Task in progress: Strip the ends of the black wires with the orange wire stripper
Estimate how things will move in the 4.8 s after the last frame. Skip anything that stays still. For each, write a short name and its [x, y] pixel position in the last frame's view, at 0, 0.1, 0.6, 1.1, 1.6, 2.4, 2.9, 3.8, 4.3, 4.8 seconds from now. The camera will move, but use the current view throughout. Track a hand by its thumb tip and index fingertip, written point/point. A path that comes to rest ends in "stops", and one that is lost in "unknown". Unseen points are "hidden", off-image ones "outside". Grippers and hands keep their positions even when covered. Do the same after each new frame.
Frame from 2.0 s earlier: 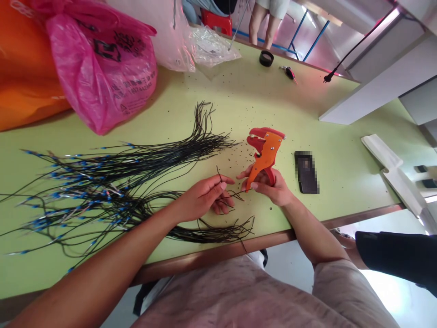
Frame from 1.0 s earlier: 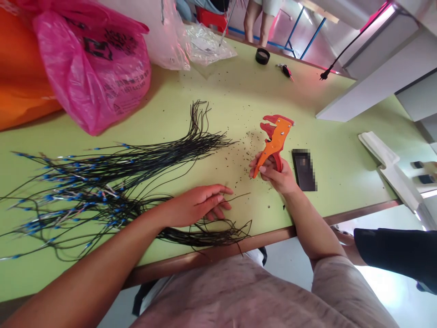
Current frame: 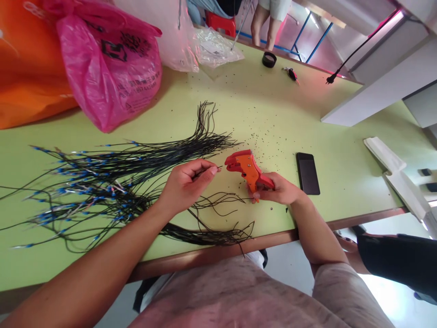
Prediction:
orange wire stripper: [251, 171] [249, 172] [244, 174] [244, 173] [242, 171] [244, 172] [281, 142] [277, 145] stops
black wire with blue tip: [195, 177] [195, 177] [195, 178] [194, 179] [192, 180] [190, 182] [209, 192] hidden hidden hidden
left hand: [220, 171]/[218, 173] [220, 171]/[217, 174] [219, 171]/[217, 176] [217, 170]/[214, 177] [216, 172]/[212, 180] [215, 175]/[212, 183] [226, 187]/[227, 183] [198, 166]/[195, 162] [206, 166]/[202, 156] [205, 158]/[201, 160]
right hand: [253, 197]/[251, 193] [253, 200]/[248, 195] [246, 201]/[243, 197] [242, 198]/[245, 198] [237, 199]/[246, 199] [240, 195]/[251, 198] [272, 161]/[261, 158] [267, 163]/[259, 159] [267, 164]/[259, 159] [268, 168]/[259, 162]

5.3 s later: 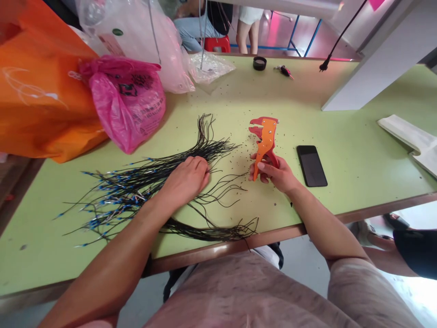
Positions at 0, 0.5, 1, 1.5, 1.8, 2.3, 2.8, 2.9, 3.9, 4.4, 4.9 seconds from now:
orange wire stripper: [266, 142] [262, 146] [251, 141] [232, 156] [230, 160] [225, 163] [220, 169] [221, 168] [236, 147] [226, 163] [222, 167]
black wire with blue tip: hidden [202, 165] [187, 162] [176, 166] [174, 167] [168, 166] [171, 169] [170, 168] [173, 167] [174, 167] [176, 169]
left hand: [208, 173]/[208, 175] [206, 166]/[209, 164] [198, 160]/[198, 160] [194, 158]/[198, 164] [196, 158]/[196, 162] [193, 161]/[191, 161] [194, 167]/[192, 165] [194, 167]/[191, 165] [191, 163]/[192, 162] [195, 158]/[194, 156] [197, 163]/[194, 163]
right hand: [257, 164]/[253, 160] [253, 169]/[250, 162] [243, 168]/[243, 162] [226, 185]/[223, 170] [226, 190]/[221, 175] [224, 193]/[221, 184] [218, 194]/[220, 191] [217, 191]/[221, 191] [228, 175]/[229, 171] [224, 194]/[222, 185] [222, 196]/[219, 189]

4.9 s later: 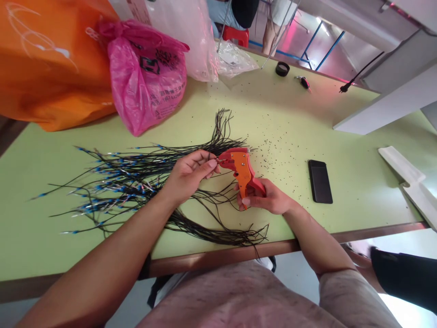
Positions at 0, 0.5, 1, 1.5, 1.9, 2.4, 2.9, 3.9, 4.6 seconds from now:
orange wire stripper: [244, 172] [245, 172] [243, 174] [245, 172] [272, 150] [268, 150] [276, 147] [248, 170] [248, 169]
black wire with blue tip: [197, 166] [197, 167] [196, 168] [195, 169] [191, 158] [212, 178] hidden hidden hidden
black wire with blue tip: hidden hidden hidden hidden hidden hidden [223, 176] [196, 163] [196, 163]
left hand: [221, 164]/[214, 163] [222, 165]/[216, 166] [221, 169]/[214, 173] [221, 170]/[213, 172] [216, 157]/[213, 151] [225, 178]/[223, 173] [220, 175]/[220, 177] [221, 162]/[209, 163] [221, 163]/[213, 164]
right hand: [243, 203]/[235, 194] [244, 203]/[237, 194] [243, 204]/[237, 197] [237, 194]/[250, 197] [257, 174]/[254, 170] [254, 174]/[252, 170] [258, 172]/[257, 166] [250, 202]/[241, 191] [250, 202]/[241, 192]

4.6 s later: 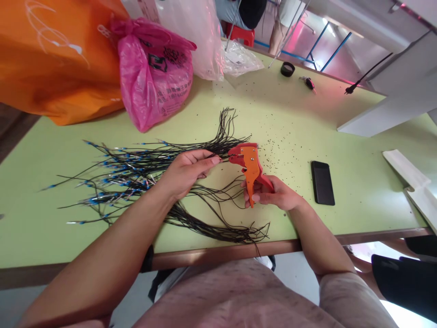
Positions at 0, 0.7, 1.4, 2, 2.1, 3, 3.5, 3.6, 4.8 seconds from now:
orange wire stripper: [251, 168] [246, 173] [245, 173] [257, 161] [274, 150] [285, 149] [260, 163] [259, 164] [257, 167]
black wire with blue tip: [201, 160] [200, 162] [199, 162] [198, 161] [203, 162] [233, 179] [200, 162] [200, 162] [191, 164]
left hand: [226, 160]/[217, 162] [226, 164]/[216, 166] [223, 165]/[216, 166] [222, 165]/[214, 164] [225, 167]/[220, 164] [247, 180]/[244, 180] [221, 158]/[220, 158] [220, 158]/[221, 157] [216, 163]/[212, 167]
right hand: [252, 200]/[244, 190] [243, 197]/[243, 197] [241, 199]/[242, 198] [245, 186]/[248, 185] [257, 174]/[254, 168] [264, 176]/[261, 165] [256, 198]/[250, 188] [255, 197]/[250, 188] [253, 203]/[247, 192]

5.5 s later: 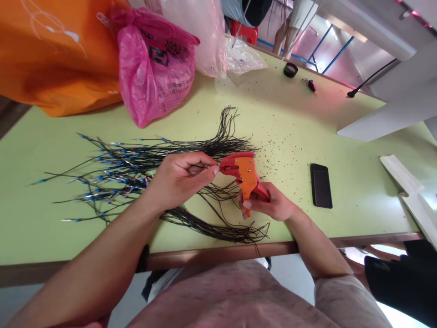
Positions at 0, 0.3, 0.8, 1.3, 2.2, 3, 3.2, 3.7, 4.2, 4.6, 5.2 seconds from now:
orange wire stripper: [249, 178] [248, 178] [251, 173] [259, 168] [287, 149] [287, 151] [286, 153] [283, 153] [284, 151] [260, 160] [207, 259]
black wire with blue tip: [195, 168] [197, 168] [196, 165] [211, 182] [231, 206] hidden hidden hidden hidden hidden hidden
black wire with blue tip: hidden hidden hidden hidden hidden hidden hidden hidden [204, 161] [213, 163] [219, 164]
right hand: [244, 206]/[241, 202] [240, 202]/[248, 208] [249, 207]/[240, 197] [258, 199]/[246, 189] [272, 178]/[264, 164] [270, 181]/[263, 167] [270, 183]/[262, 168] [268, 184]/[261, 169] [268, 182]/[262, 166] [253, 186]/[252, 178] [236, 248]/[222, 245]

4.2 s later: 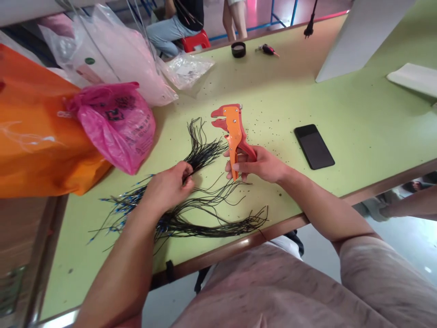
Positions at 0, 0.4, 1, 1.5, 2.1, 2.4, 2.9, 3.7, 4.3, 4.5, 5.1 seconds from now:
orange wire stripper: [235, 134] [223, 153] [208, 257] [227, 168] [223, 165] [220, 169] [217, 174] [220, 159] [220, 163] [218, 166] [216, 171]
black wire with blue tip: [187, 177] [191, 175] [194, 174] [187, 176] [171, 178] [168, 179] [164, 179] [168, 178] stops
left hand: [192, 179]/[193, 174] [205, 170]/[203, 173] [207, 171]/[205, 171] [201, 170]/[200, 174] [187, 172]/[188, 171] [186, 174]/[186, 175] [186, 176]/[183, 177] [189, 172]/[187, 171] [182, 166]/[185, 173] [186, 168]/[185, 172] [189, 171]/[188, 173]
right hand: [230, 171]/[225, 159] [228, 180]/[225, 172] [234, 240]/[219, 242] [231, 190]/[223, 187] [229, 196]/[220, 184] [226, 201]/[218, 191] [216, 207]/[220, 198] [216, 187]/[224, 184] [222, 198]/[219, 188] [222, 200]/[220, 190] [222, 203]/[220, 195]

